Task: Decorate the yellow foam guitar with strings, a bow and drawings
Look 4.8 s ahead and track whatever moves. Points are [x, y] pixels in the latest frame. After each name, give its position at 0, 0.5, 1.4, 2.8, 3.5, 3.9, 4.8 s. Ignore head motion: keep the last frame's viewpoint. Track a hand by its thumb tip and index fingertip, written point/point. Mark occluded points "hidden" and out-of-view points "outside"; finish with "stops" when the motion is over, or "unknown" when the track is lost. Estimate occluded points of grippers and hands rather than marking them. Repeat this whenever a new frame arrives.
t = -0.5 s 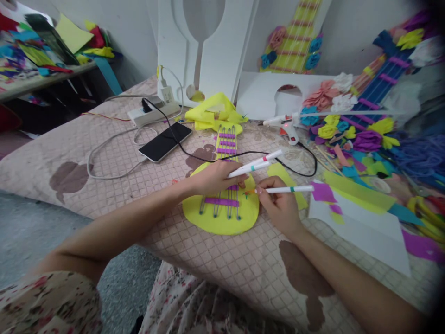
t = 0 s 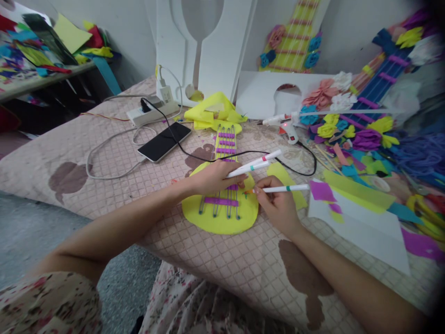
white marker with green band: [282, 188] [283, 189] [292, 181] [293, 178] [285, 172] [265, 151] hidden
bunch of white markers: [254, 165] [254, 165] [253, 157] [263, 172] [250, 159] [245, 147] [248, 143]
left hand: [246, 177]/[239, 183] [246, 178]/[238, 183] [247, 176]/[238, 176] [252, 184]/[238, 182] [252, 179]/[254, 182] [245, 169]/[246, 174] [249, 158]/[235, 173]
right hand: [257, 190]/[258, 194] [257, 188]/[260, 192] [267, 180]/[268, 185] [266, 178]/[269, 183] [262, 174]/[264, 179] [268, 172]/[265, 184] [255, 149]/[246, 147]

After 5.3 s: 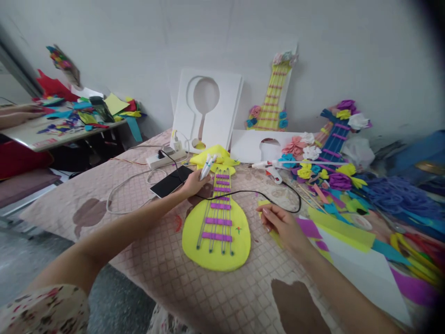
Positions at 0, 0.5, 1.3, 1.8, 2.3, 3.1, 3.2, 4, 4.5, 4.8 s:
bunch of white markers: [207, 166] [279, 191] [315, 180] [295, 178] [290, 183] stops
white hot glue gun: [270, 168] [270, 168] [270, 168] [270, 168] [270, 168] [282, 151] [286, 148] [291, 263] [278, 288] [274, 289]
right hand: [263, 210]/[257, 211] [257, 201]/[254, 197] [305, 190]/[309, 190] [292, 186]/[293, 180] [292, 182]/[288, 179] [277, 158]/[277, 158] [277, 158]/[277, 158] [289, 264]/[288, 267] [281, 281]/[279, 282] [279, 277]/[276, 281]

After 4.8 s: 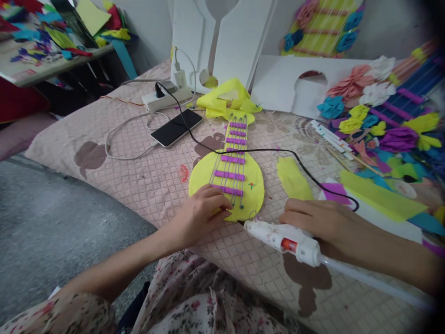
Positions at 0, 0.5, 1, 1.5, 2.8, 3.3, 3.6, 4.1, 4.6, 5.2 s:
white hot glue gun: [283, 241] [275, 239] [285, 239] [296, 236] [346, 139] [316, 115] [304, 117] stops
left hand: [230, 211]/[231, 214] [228, 212]/[229, 215] [230, 216]/[229, 218] [228, 216]/[229, 219] [214, 238]/[229, 235] [214, 230]/[229, 229] [212, 216]/[226, 215] [214, 151]/[218, 153] [221, 143]/[221, 145] [228, 227]/[237, 223]
right hand: [292, 233]/[288, 237] [286, 226]/[286, 233] [291, 231]/[299, 236] [302, 233]/[311, 235] [326, 156]/[328, 155] [304, 124]/[306, 126] [296, 127]/[298, 124] [305, 131]/[306, 125] [336, 168]/[320, 173] [266, 227]/[246, 214]

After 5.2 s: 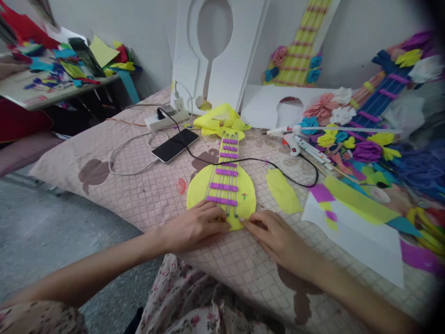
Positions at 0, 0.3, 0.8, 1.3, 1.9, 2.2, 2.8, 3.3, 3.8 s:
left hand: [223, 235]/[232, 231] [218, 238]/[227, 235] [215, 225]/[221, 225] [217, 190]/[224, 188] [224, 228]/[228, 230] [224, 228]/[226, 231] [221, 229]/[225, 231] [219, 239]/[221, 240] [222, 238]/[227, 238]
right hand: [259, 233]/[240, 222] [264, 238]/[248, 228] [288, 205]/[283, 202] [316, 196]/[316, 208] [257, 235]/[242, 223] [261, 246]/[246, 229] [249, 265]/[237, 241] [275, 260]/[260, 243] [290, 224]/[279, 219]

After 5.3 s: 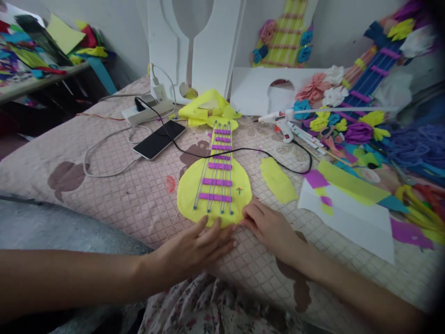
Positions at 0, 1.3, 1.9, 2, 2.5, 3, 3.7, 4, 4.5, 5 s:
left hand: [208, 256]/[233, 245] [225, 223]/[224, 223] [230, 224]/[226, 216] [232, 225]/[228, 215] [218, 222]/[224, 217] [215, 230]/[220, 215] [217, 223]/[220, 217] stops
right hand: [243, 218]/[248, 223] [243, 224]/[247, 222] [247, 219]/[250, 216] [247, 218]/[249, 217] [251, 219]/[253, 216] [249, 219]/[252, 215] [262, 212]/[257, 213] [247, 226]/[244, 225] [247, 224]/[241, 226] [261, 220]/[258, 221]

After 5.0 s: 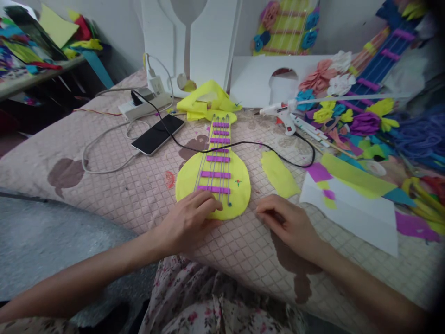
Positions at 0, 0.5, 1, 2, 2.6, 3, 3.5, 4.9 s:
yellow foam guitar: [215, 174] [215, 174] [219, 176] [219, 176] [229, 172] stops
left hand: [218, 218]/[219, 214] [218, 218]/[219, 216] [219, 220]/[219, 218] [231, 222]/[230, 217] [281, 184]/[270, 181] [280, 150]/[273, 162] [288, 162]/[282, 168] [303, 162]/[287, 172]
right hand: [261, 214]/[258, 215] [246, 217]/[241, 220] [263, 215]/[261, 219] [272, 208]/[271, 213] [290, 180]/[282, 185] [324, 169]/[310, 157] [315, 172]/[302, 161] [312, 183]/[298, 164]

